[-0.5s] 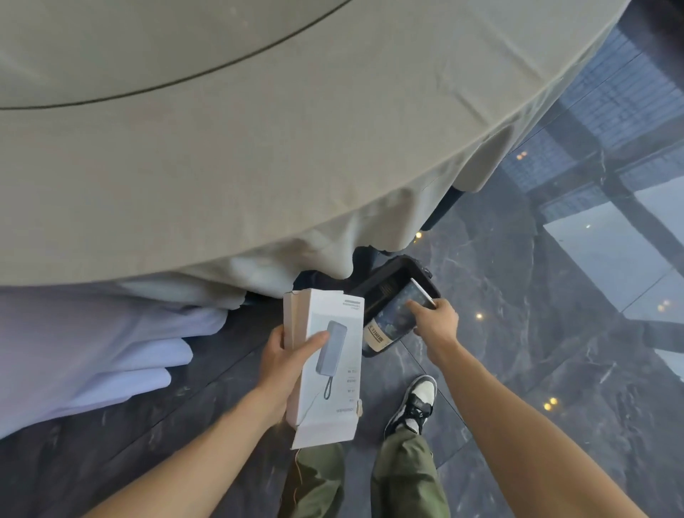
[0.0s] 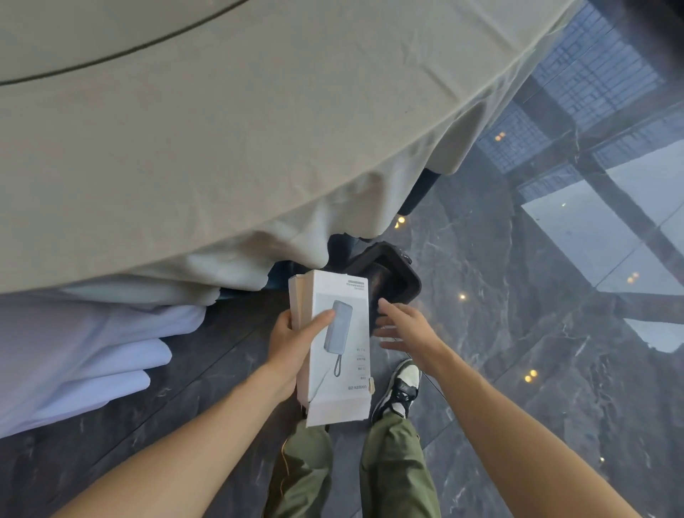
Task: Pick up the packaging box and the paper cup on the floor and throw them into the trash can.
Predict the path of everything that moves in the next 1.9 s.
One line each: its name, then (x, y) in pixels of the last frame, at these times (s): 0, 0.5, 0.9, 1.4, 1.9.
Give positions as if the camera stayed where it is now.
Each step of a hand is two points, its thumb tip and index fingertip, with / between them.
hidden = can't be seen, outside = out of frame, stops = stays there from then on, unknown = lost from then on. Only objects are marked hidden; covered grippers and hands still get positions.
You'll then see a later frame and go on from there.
white power bank box sleeve: (340, 345) (371, 358) (383, 337) (362, 288) (362, 288)
white inner box tray: (299, 315) (322, 321) (318, 348) (331, 335) (368, 336)
left hand: (333, 312)/(311, 311) (337, 309)/(336, 330) (309, 326)/(301, 338) (312, 310)/(313, 317) (349, 327)/(353, 332)
right hand: (379, 298)/(374, 311) (382, 342)/(379, 343) (391, 317)/(394, 318) (392, 309)/(392, 317) (387, 335)/(388, 338)

